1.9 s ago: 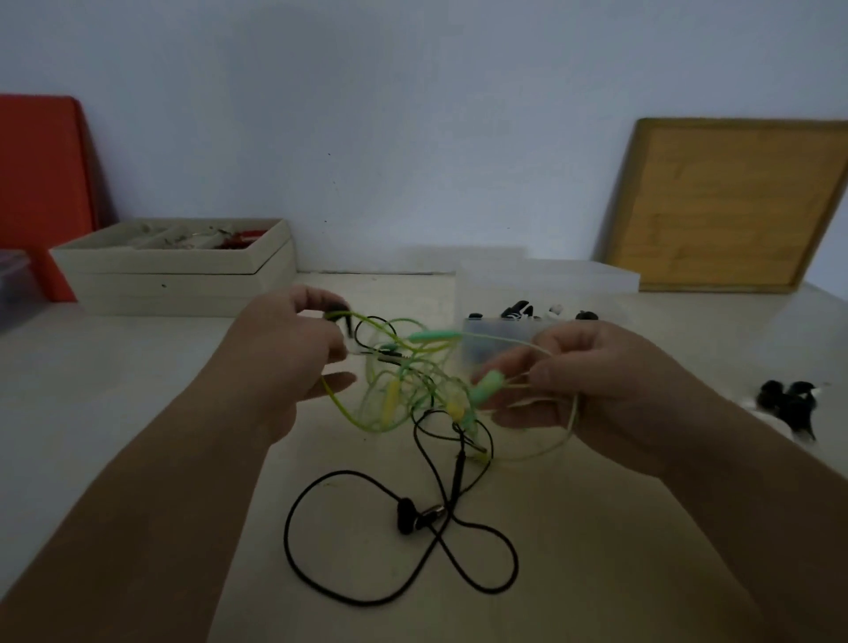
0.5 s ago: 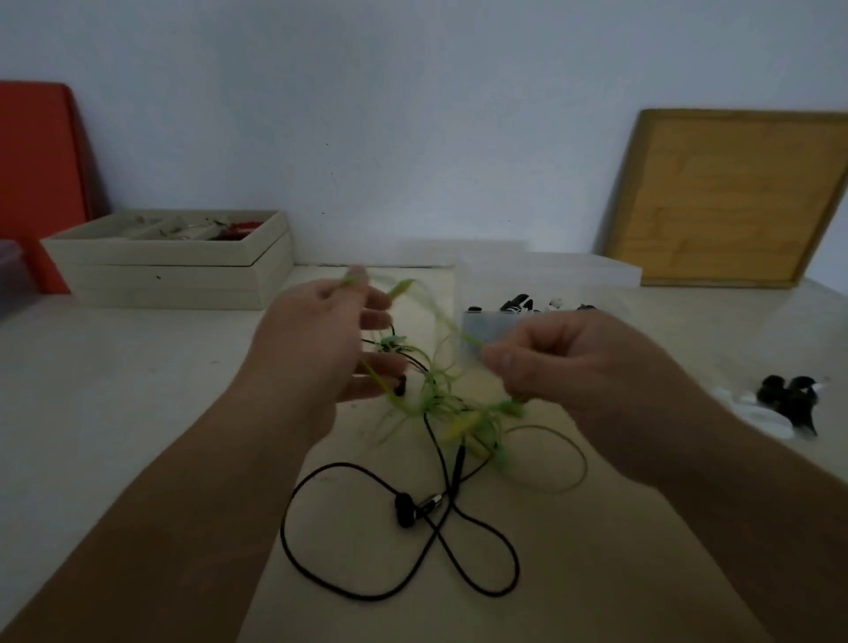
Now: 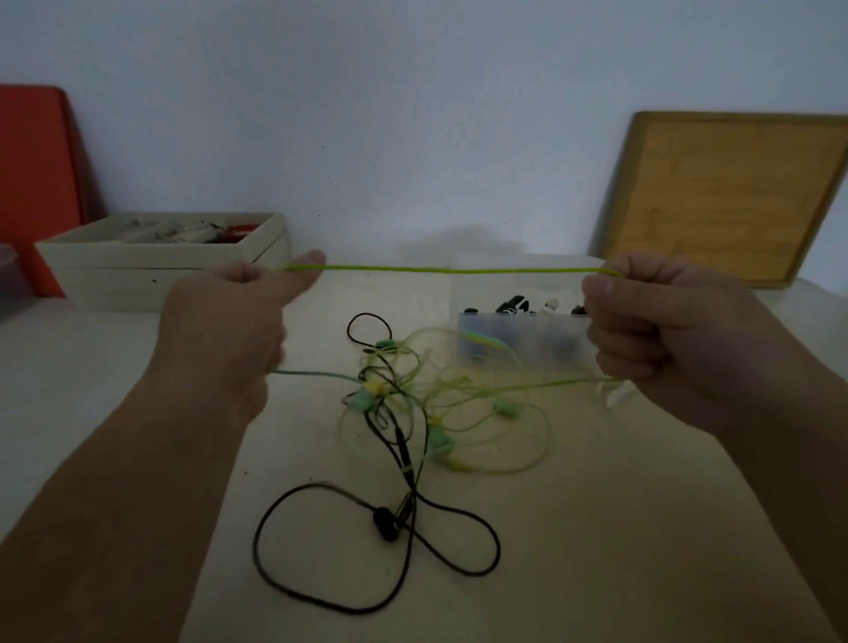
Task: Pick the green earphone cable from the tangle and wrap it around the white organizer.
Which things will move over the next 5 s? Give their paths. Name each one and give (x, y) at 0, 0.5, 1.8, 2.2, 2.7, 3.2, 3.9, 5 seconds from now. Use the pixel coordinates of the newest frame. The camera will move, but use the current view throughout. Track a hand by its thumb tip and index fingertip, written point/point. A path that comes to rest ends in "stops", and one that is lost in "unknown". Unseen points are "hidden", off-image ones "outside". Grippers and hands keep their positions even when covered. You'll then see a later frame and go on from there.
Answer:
green earphone cable: (457, 358) (469, 359) (559, 370) (536, 399) (532, 420) (583, 434) (586, 418) (606, 412)
black earphones: (391, 497) (363, 484) (355, 488) (352, 494) (381, 506) (381, 506) (381, 506) (393, 488)
pale yellow-green earphones: (431, 418) (449, 411) (398, 383) (392, 390) (427, 420) (393, 420) hidden (464, 425)
left hand: (328, 242)/(276, 286) (287, 251)/(250, 273) (372, 296)/(369, 329) (403, 271)/(411, 304) (466, 326)/(460, 344) (387, 350)/(415, 356) (443, 424)/(454, 380) (438, 355)/(454, 270)
right hand: (590, 289)/(622, 303) (582, 276)/(602, 341) (809, 198)/(837, 238) (589, 369)/(615, 367) (524, 287)/(518, 344) (643, 307)/(648, 354) (429, 439)/(466, 454) (599, 294)/(625, 335)

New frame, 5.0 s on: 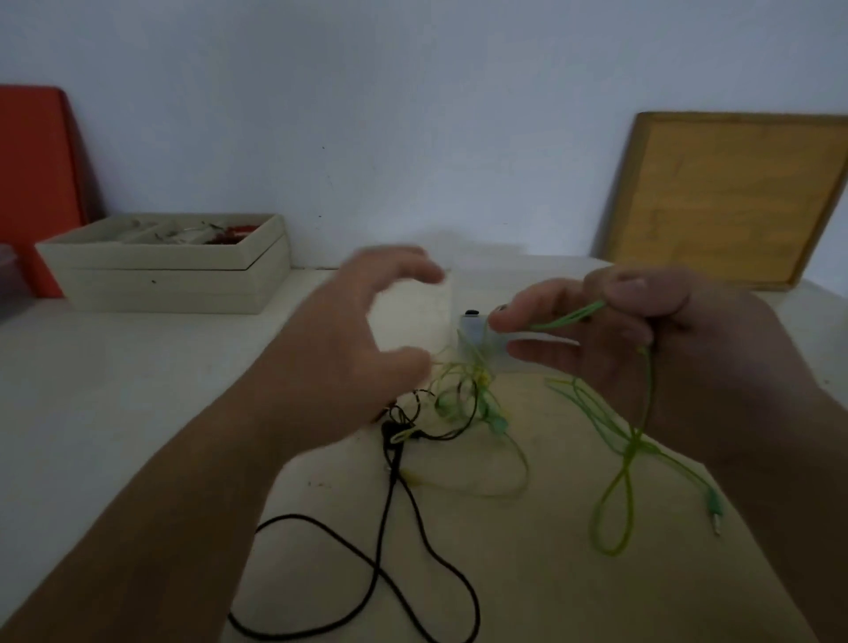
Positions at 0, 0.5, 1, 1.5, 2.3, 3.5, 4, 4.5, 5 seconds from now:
black earphones: (391, 497) (393, 498) (399, 499) (405, 497) (417, 498) stops
pale yellow-green earphones: (464, 431) (442, 431) (425, 422) (442, 440) (456, 434) (474, 420) (479, 424) (477, 419) (485, 431)
left hand: (438, 358)/(455, 272) (432, 334)/(441, 341) (421, 341)/(428, 353) (448, 347)/(454, 350) (495, 347)/(468, 350) (467, 354)/(460, 293) (500, 339)/(507, 353) (466, 373)/(487, 358) (520, 380)/(519, 376)
right hand: (602, 297)/(629, 338) (588, 298)/(623, 299) (520, 330)/(542, 367) (548, 342)/(554, 362) (537, 319)/(576, 317) (565, 291)/(573, 311) (552, 315)/(565, 329) (592, 284)/(613, 301) (572, 302)/(585, 316)

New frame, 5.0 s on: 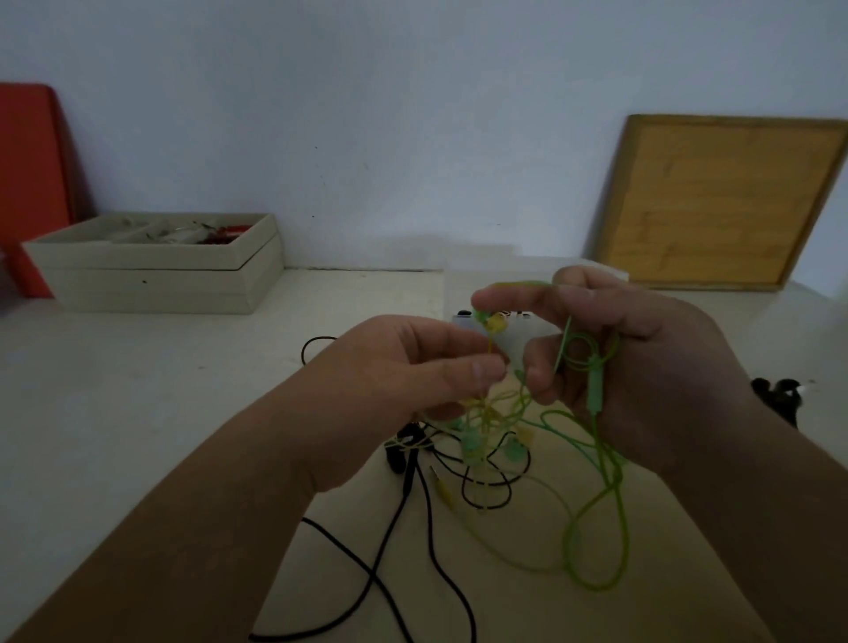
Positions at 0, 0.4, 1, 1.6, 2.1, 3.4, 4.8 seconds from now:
green earphone cable: (592, 411) (587, 414) (578, 413) (579, 416) (599, 426) (558, 429) (557, 417)
pale yellow-green earphones: (474, 431) (466, 438) (445, 425) (454, 437) (442, 420) (448, 422) (463, 418)
left hand: (509, 380)/(509, 376) (488, 365)/(495, 408) (436, 282)/(430, 274) (480, 374)/(479, 374) (419, 332)/(430, 338) (405, 320)/(407, 319) (502, 350)/(476, 350)
right hand: (561, 302)/(574, 316) (534, 302)/(531, 322) (545, 295)/(544, 320) (552, 285)/(549, 313) (550, 329)/(601, 338) (509, 376)/(540, 368) (499, 346)/(538, 360)

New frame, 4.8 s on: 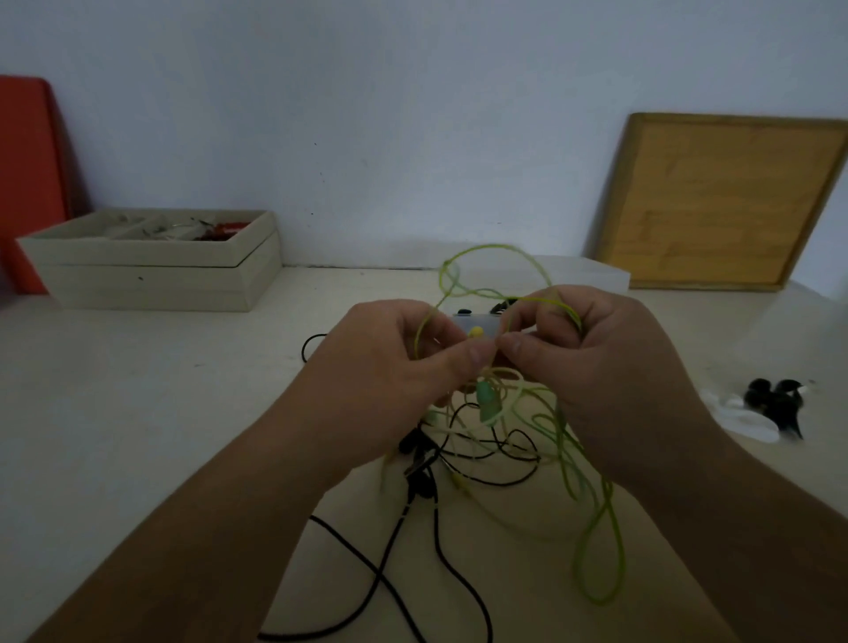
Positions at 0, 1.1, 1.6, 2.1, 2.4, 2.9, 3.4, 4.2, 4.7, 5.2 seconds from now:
green earphone cable: (559, 418) (578, 419) (579, 419) (592, 420) (582, 423) (574, 424) (630, 418) (624, 426) (617, 435) (612, 444)
black earphones: (413, 501) (426, 497) (430, 492) (427, 488) (427, 489) (425, 491) stops
pale yellow-green earphones: (464, 418) (463, 404) (468, 400) (442, 399) (449, 394) (438, 395) (390, 416) (426, 473) stops
left hand: (504, 349)/(477, 350) (480, 354)/(475, 357) (487, 348)/(470, 349) (449, 352)/(437, 352) (454, 336)/(431, 348) (456, 376)/(447, 360) (367, 369)/(401, 347) (480, 349)/(490, 332) (455, 315)/(468, 308) (464, 322)/(467, 263)
right hand: (500, 346)/(540, 360) (535, 335)/(561, 353) (528, 336)/(568, 355) (554, 321)/(577, 338) (515, 355)/(554, 373) (492, 372)/(505, 364) (656, 216)/(646, 258) (583, 309)/(602, 365) (536, 320)/(540, 381) (505, 359)/(528, 399)

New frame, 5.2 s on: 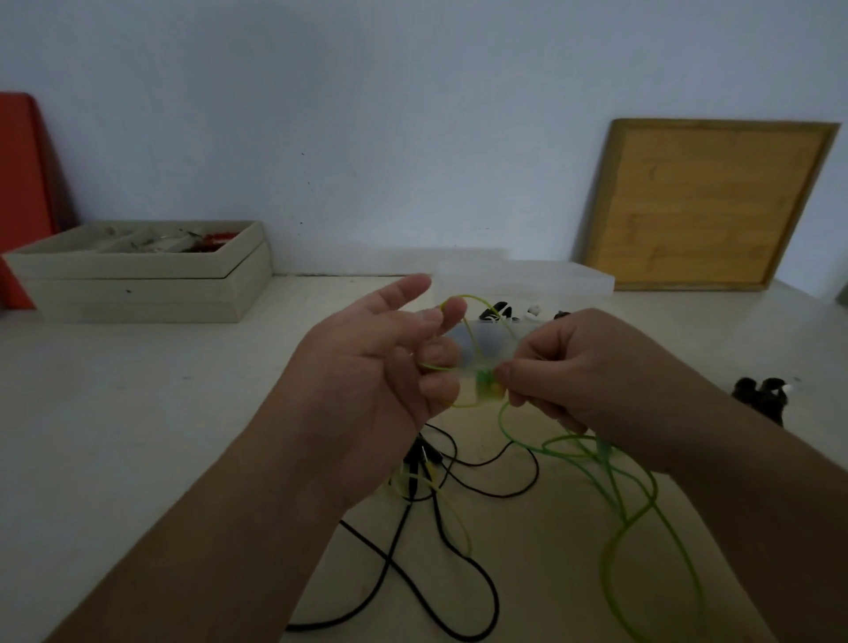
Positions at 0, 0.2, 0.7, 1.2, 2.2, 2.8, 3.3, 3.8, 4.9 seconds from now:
green earphone cable: (596, 448) (599, 444) (620, 429) (694, 439) (742, 439) (663, 441) (614, 435) (618, 435) (620, 452)
white cable organizer: (601, 386) (601, 386) (601, 386) (601, 386) hidden (496, 335) (484, 320) (503, 328) (504, 337)
left hand: (446, 330)/(450, 271) (450, 341)/(457, 277) (442, 354)/(470, 363) (371, 296)/(385, 311) (629, 390)/(601, 367) (474, 322)/(495, 316) (483, 340)/(479, 306) (492, 338)/(494, 309) (496, 330)/(515, 325)
right hand: (491, 365)/(514, 405) (495, 358)/(522, 402) (588, 291)/(585, 317) (711, 313)/(695, 310) (813, 268)/(743, 284) (595, 345)/(578, 354) (552, 330)/(535, 334) (553, 319)/(541, 332) (517, 355)/(514, 365)

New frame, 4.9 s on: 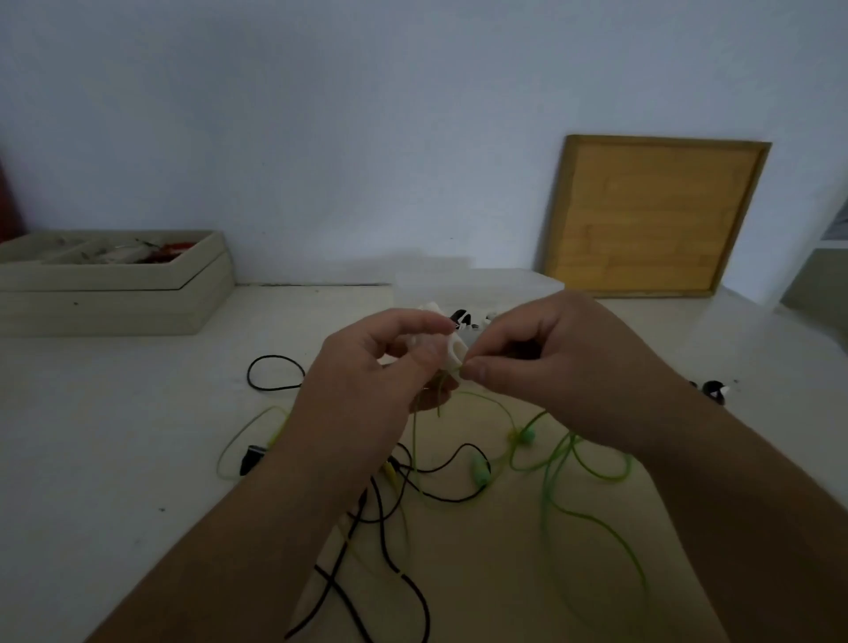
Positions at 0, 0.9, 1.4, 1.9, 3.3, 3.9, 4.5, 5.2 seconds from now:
green earphone cable: (556, 457) (558, 457) (560, 440) (568, 426) (563, 436) (563, 428) (520, 447) (547, 426)
white cable organizer: (448, 347) (465, 372) (470, 390) (459, 383) (473, 386) (490, 403) (406, 306) (444, 356)
left hand: (442, 341)/(460, 336) (455, 372)/(471, 361) (458, 383)/(470, 374) (436, 389)/(466, 376) (457, 377)/(474, 380) (475, 394)/(493, 396) (393, 313)/(395, 298) (454, 365)/(458, 359)
right hand: (461, 365)/(457, 375) (472, 348)/(466, 353) (542, 261)/(543, 274) (665, 230)/(672, 237) (520, 270)/(475, 319) (529, 345)/(531, 347) (441, 358)/(430, 389) (502, 317)/(492, 338)

